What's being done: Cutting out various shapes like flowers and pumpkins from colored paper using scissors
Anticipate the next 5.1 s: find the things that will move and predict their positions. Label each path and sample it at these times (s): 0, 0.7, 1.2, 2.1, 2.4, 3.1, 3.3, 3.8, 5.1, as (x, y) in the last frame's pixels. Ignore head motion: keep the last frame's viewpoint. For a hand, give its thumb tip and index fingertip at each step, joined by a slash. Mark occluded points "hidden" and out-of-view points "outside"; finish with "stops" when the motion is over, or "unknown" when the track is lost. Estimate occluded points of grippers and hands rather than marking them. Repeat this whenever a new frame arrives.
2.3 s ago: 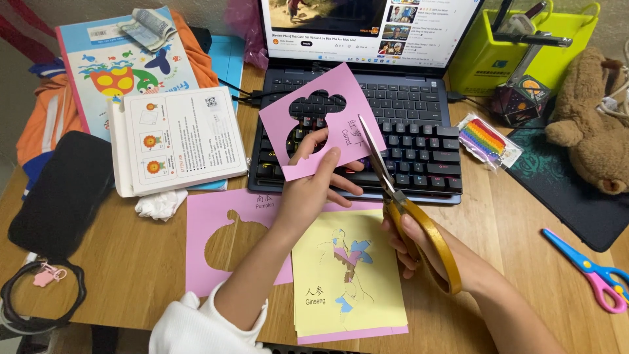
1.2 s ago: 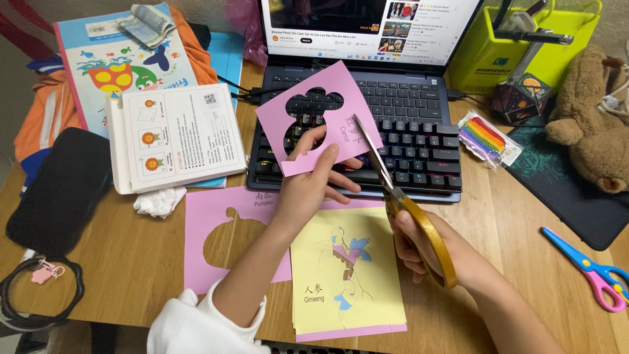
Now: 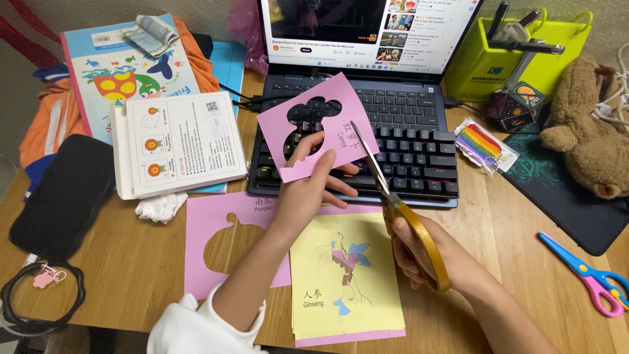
gold-handled scissors: (394, 200) (389, 207) (389, 207) (389, 204) (387, 204) (390, 203) (390, 203) (386, 212) (387, 213)
pink carrot cutout sheet: (319, 127) (322, 127) (324, 130) (325, 133) (324, 132) (334, 135) (333, 135) (318, 125) (317, 123)
left hand: (332, 152)/(332, 137) (330, 153)/(328, 134) (334, 155)/(331, 135) (339, 157)/(334, 137) (337, 157)/(334, 137) (345, 161)/(342, 140) (344, 162)/(342, 140) (324, 149)/(324, 137) (322, 149)/(321, 143)
right hand: (394, 220)/(395, 242) (393, 233)/(371, 244) (392, 231)/(371, 239) (391, 222)/(384, 245) (391, 223)/(390, 245) (391, 219)/(387, 242) (391, 221)/(389, 243) (385, 237)/(373, 249) (391, 239)/(372, 248)

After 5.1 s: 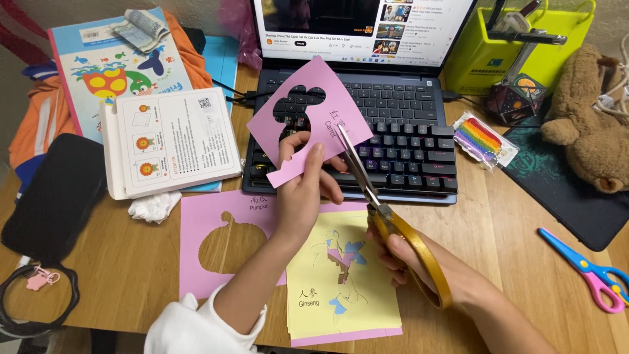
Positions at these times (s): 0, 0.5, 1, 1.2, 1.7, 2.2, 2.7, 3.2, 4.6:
gold-handled scissors: (384, 211) (380, 216) (382, 212) (383, 212) (381, 213) (379, 212) (380, 210) (380, 209) (400, 220)
pink carrot cutout sheet: (312, 120) (315, 134) (320, 146) (320, 145) (319, 144) (318, 144) (323, 147) (324, 146) (213, 192)
left hand: (317, 147)/(316, 141) (324, 150)/(327, 156) (336, 157)/(338, 165) (337, 157)/(338, 166) (338, 158)/(337, 166) (338, 159)/(337, 167) (344, 164)/(346, 170) (345, 163)/(345, 169) (216, 252)/(221, 250)
right hand: (388, 238)/(369, 248) (381, 245)/(361, 248) (383, 237)/(365, 248) (384, 235)/(368, 248) (382, 232)/(373, 253) (380, 232)/(380, 256) (382, 227)/(377, 252) (379, 228)/(386, 255) (420, 245)/(387, 263)

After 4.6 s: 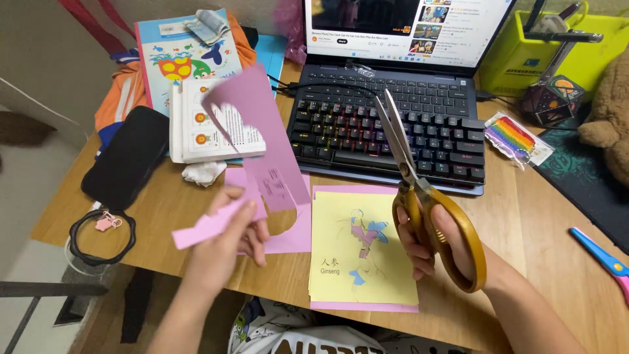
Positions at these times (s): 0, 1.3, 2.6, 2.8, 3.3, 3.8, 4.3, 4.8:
gold-handled scissors: (420, 188) (418, 185) (413, 185) (416, 185) (417, 183) (429, 177) (528, 119) (531, 95)
pink carrot cutout sheet: (255, 152) (246, 203) (263, 215) stops
yellow ginseng cutout sheet: (363, 247) (363, 247) (363, 247) (363, 247) (363, 247) (363, 250) (352, 112) (400, 121)
left hand: (252, 205)/(256, 205) (252, 232)/(256, 233) (269, 249)/(259, 279) (244, 268)/(213, 295) (323, 311)/(326, 281) (329, 277)/(322, 277) (333, 76)/(327, 94) (422, 195)/(415, 181)
right hand: (436, 207)/(405, 231) (429, 201)/(402, 227) (423, 203)/(397, 229) (426, 202)/(399, 228) (425, 201)/(399, 226) (443, 194)/(410, 218) (544, 154)/(463, 166) (444, 134)/(466, 130)

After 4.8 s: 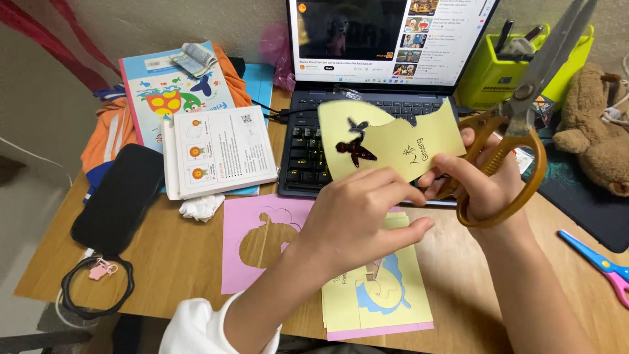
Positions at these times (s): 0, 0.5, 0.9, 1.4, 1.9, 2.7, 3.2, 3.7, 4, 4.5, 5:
gold-handled scissors: (514, 120) (520, 124) (452, 166) (399, 206) (406, 197) (403, 196) (402, 197) (401, 197) (400, 198) (399, 199) (395, 203)
yellow ginseng cutout sheet: (391, 144) (402, 132) (350, 133) (318, 124) (337, 130) (336, 133) (336, 133) (335, 133) (335, 133) (330, 130) (320, 130)
left hand: (427, 222)/(418, 208) (435, 184)/(417, 161) (349, 138)/(365, 154) (330, 129)/(343, 136) (348, 140)/(365, 173) (349, 140)/(365, 167) (350, 142)/(366, 171) (349, 142)/(366, 173) (349, 143)/(365, 173) (344, 140)/(360, 164) (334, 137)/(347, 150)
right hand: (437, 157)/(458, 153) (445, 157)/(465, 146) (436, 194)/(422, 196) (395, 237)/(377, 232) (398, 224)/(384, 227) (398, 222)/(385, 227) (396, 218)/(393, 231) (396, 212)/(403, 237) (393, 213)/(405, 236) (397, 216)/(393, 239) (396, 225)/(382, 236)

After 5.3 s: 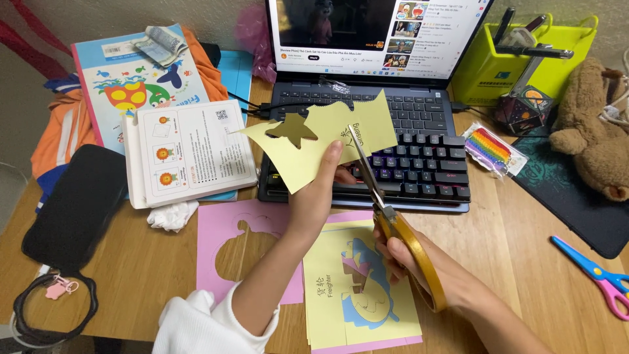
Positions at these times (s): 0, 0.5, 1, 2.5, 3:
left hand: (337, 145)/(347, 151) (344, 148)/(351, 143) (341, 146)/(353, 149) (344, 147)/(359, 160) (342, 147)/(352, 155)
right hand: (387, 240)/(372, 246) (390, 235)/(372, 242) (388, 234)/(371, 242) (382, 231)/(390, 246) (375, 234)/(388, 247)

